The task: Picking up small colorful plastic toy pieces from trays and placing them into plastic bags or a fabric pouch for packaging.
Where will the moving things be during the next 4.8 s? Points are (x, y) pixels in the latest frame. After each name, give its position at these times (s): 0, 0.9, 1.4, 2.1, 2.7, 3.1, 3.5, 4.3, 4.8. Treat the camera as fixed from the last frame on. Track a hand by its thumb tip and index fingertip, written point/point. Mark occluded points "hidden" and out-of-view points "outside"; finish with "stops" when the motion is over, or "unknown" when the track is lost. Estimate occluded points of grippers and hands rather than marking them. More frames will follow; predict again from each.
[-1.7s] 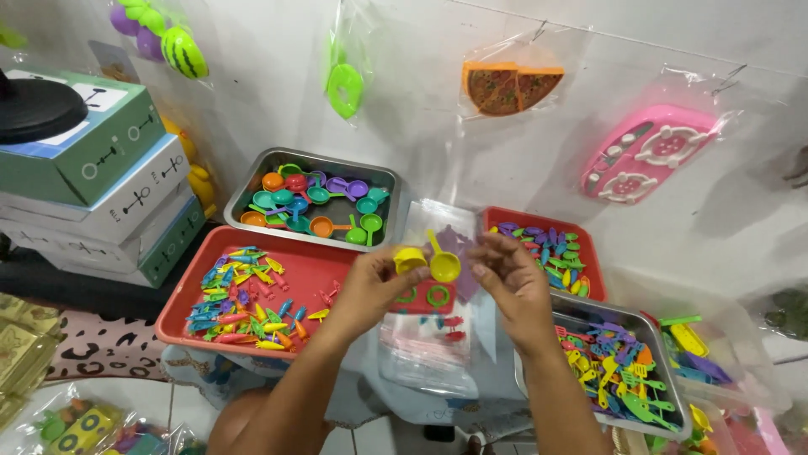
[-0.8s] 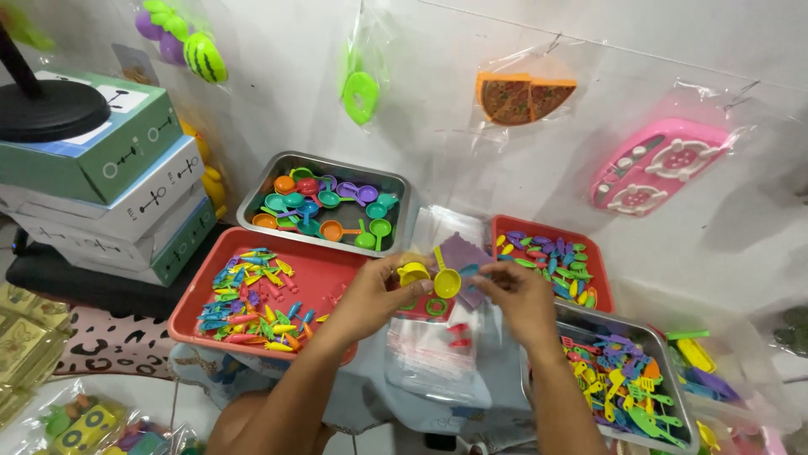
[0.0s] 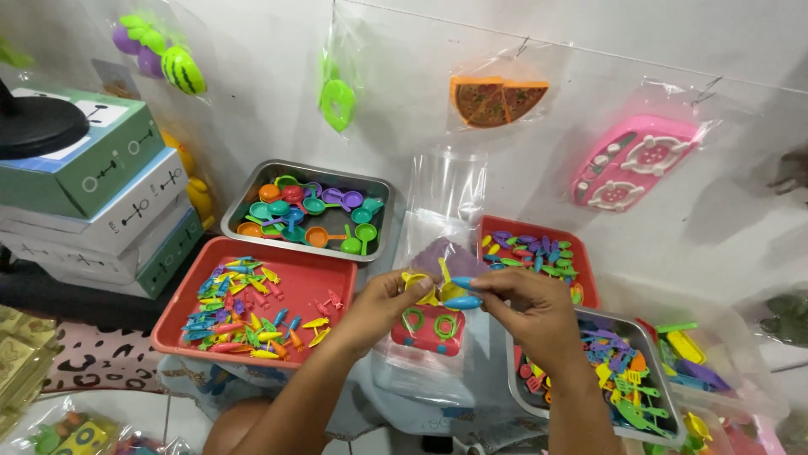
clear bag with red toy stove and yellow pots: (431, 303) (438, 330) (446, 340) (437, 309) (423, 285) (416, 283) (415, 284) (434, 301) (436, 310)
pair of small blue toy pieces: (462, 293) (587, 272) (544, 288) (451, 290) (437, 274) (430, 271) (430, 273) (447, 303) (451, 313)
pair of small red toy pieces: (446, 336) (446, 336) (446, 336) (446, 336) (446, 336) (446, 336) (446, 336) (572, 241) (499, 223)
left hand: (429, 283)/(443, 280) (439, 340)/(445, 325) (443, 355)/(452, 334) (443, 311)/(441, 297) (430, 288)/(423, 270) (425, 279)/(418, 264) (424, 279)/(420, 262) (432, 313)/(436, 303) (438, 321)/(445, 301)
right hand: (476, 296)/(471, 282) (598, 280)/(613, 270) (550, 301)/(552, 281) (494, 273)/(503, 236) (492, 267)/(473, 258) (458, 334)/(446, 318) (453, 353)/(450, 333) (601, 238)/(603, 226) (524, 215)/(514, 210)

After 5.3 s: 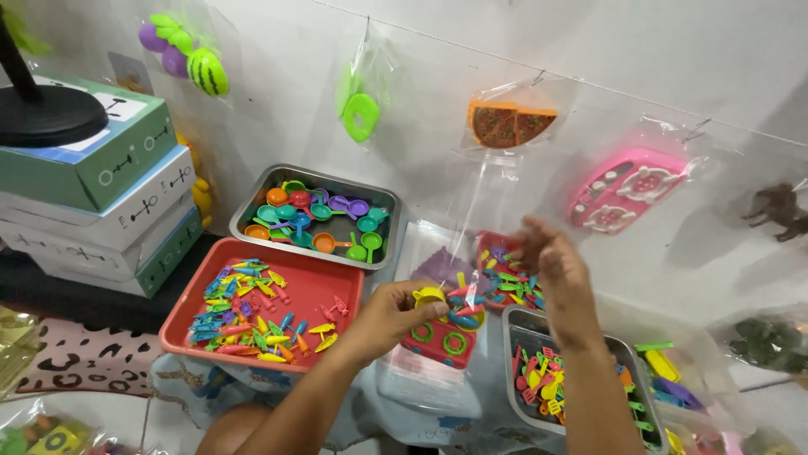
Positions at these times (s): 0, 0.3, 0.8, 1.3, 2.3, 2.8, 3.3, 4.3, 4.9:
clear bag with red toy stove and yellow pots: (444, 318) (448, 321) (447, 329) (446, 327) (457, 316) (469, 305) (469, 303) (463, 318) (459, 318)
pair of small blue toy pieces: (463, 312) (466, 320) (460, 333) (457, 328) (469, 318) (488, 305) (488, 304) (482, 317) (479, 314)
pair of small red toy pieces: (465, 301) (467, 313) (472, 327) (470, 330) (475, 310) (493, 294) (492, 292) (486, 309) (481, 304)
left hand: (453, 310)/(452, 300) (455, 322)/(454, 301) (450, 309)/(451, 298) (447, 301)/(450, 294) (434, 283)/(434, 283) (458, 328)/(422, 259) (461, 314)/(451, 287) (443, 285)/(453, 290) (454, 308)/(456, 294)
right hand: (554, 251)/(526, 221) (474, 299)/(469, 291) (484, 313)/(479, 309) (486, 312)/(487, 304) (470, 358)/(490, 277) (476, 329)/(500, 277) (472, 317)/(480, 306) (469, 339)/(479, 293) (471, 338)/(480, 283)

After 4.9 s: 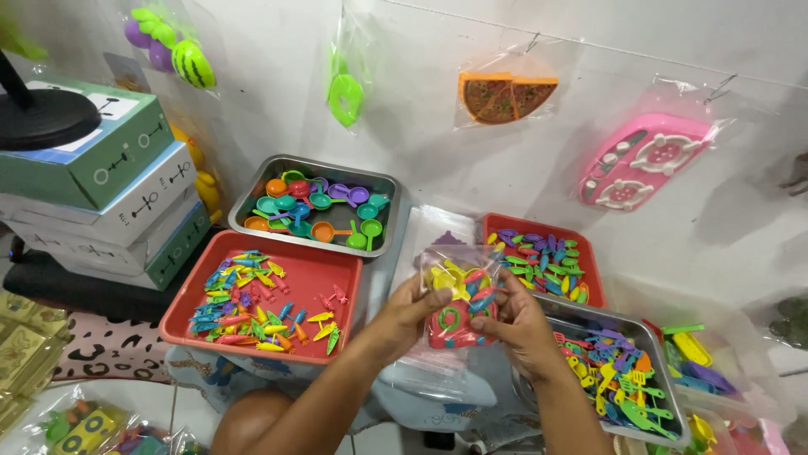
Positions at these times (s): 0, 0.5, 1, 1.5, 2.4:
clear bag with red toy stove and yellow pots: (458, 301) (451, 289) (445, 290) (447, 291) (457, 287)
left hand: (449, 290)/(455, 277) (454, 287)/(467, 279) (450, 287)/(463, 271) (456, 289)/(465, 273) (462, 301)/(458, 274)
right hand: (471, 321)/(482, 265) (442, 310)/(455, 255) (452, 310)/(446, 263) (456, 313)/(449, 266) (478, 303)/(483, 282)

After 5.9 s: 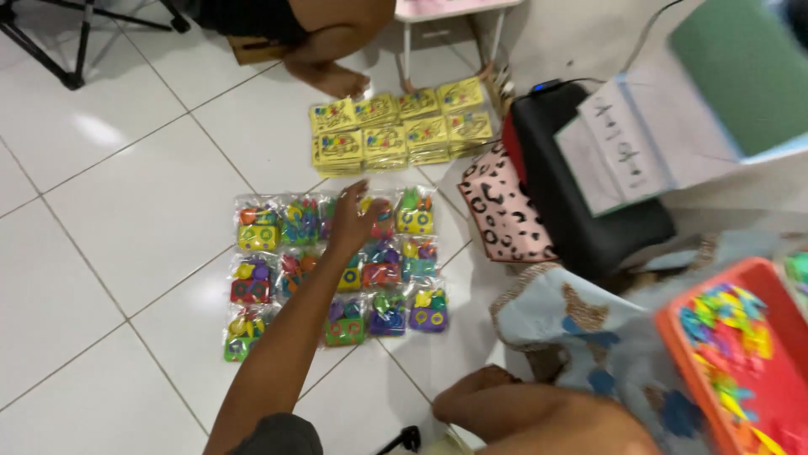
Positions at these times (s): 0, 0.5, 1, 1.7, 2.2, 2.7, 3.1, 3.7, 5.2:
left hand: (383, 202)/(369, 183) outside outside (662, 355)/(702, 353) outside outside outside outside outside

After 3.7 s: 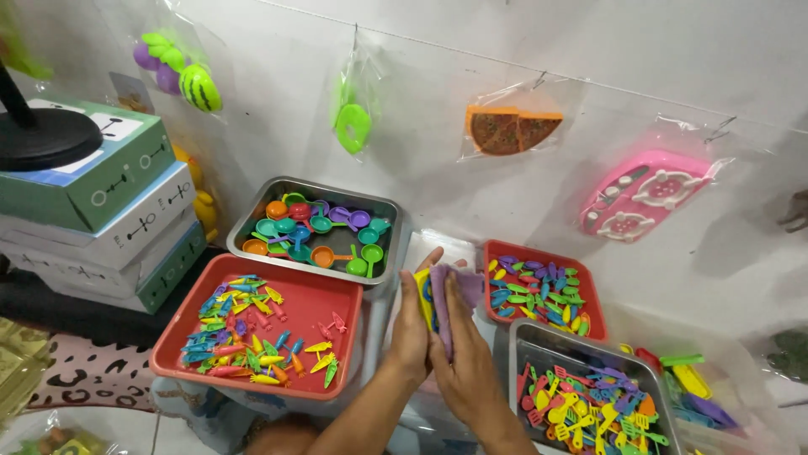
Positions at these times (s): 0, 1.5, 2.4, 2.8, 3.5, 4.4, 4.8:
purple cloth: (453, 297) (429, 308) (451, 301) (444, 303) (439, 301) (451, 314) (447, 315)
yellow toy stove with blue burners: (424, 298) (404, 293) hidden hidden (418, 311) (418, 301) (420, 295)
left hand: (394, 270)/(438, 247) (369, 267)/(416, 247) (417, 283)/(455, 265) (407, 276)/(452, 264) (406, 269)/(449, 259) (397, 260)/(424, 257) (407, 270)/(425, 253)
right hand: (431, 334)/(443, 279) (433, 352)/(420, 312) (441, 341)/(436, 294) (431, 344)/(430, 296) (432, 347)/(426, 297) (449, 324)/(443, 302) (451, 332)/(446, 312)

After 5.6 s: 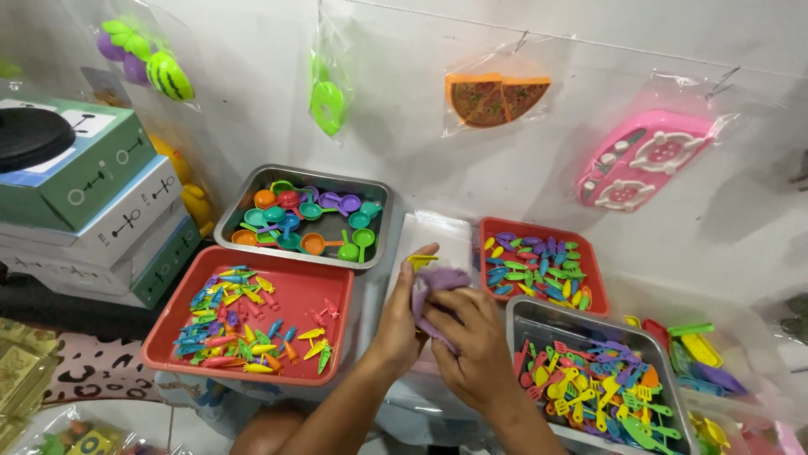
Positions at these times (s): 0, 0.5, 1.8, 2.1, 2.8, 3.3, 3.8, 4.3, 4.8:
purple cloth: (437, 297) (456, 280) (461, 284) (462, 288) (436, 299) (437, 323) (468, 285) (472, 289) (483, 310)
yellow toy stove with blue burners: (419, 283) (430, 292) (439, 308) (446, 318) (424, 281) (416, 282) (439, 287) (424, 285) (453, 295)
left hand: (410, 264)/(444, 248) (410, 264)/(439, 243) (430, 274)/(444, 252) (436, 277)/(453, 258) (399, 259)/(431, 247) (393, 258)/(425, 243) (413, 267)/(446, 252) (414, 262)/(425, 239) (455, 284)/(445, 279)
right hand: (433, 327)/(421, 301) (457, 312)/(450, 286) (462, 297)/(445, 282) (457, 309)/(445, 287) (443, 331)/(428, 318) (445, 326)/(428, 314) (453, 306)/(463, 274) (477, 289)/(478, 274) (474, 313)/(485, 308)

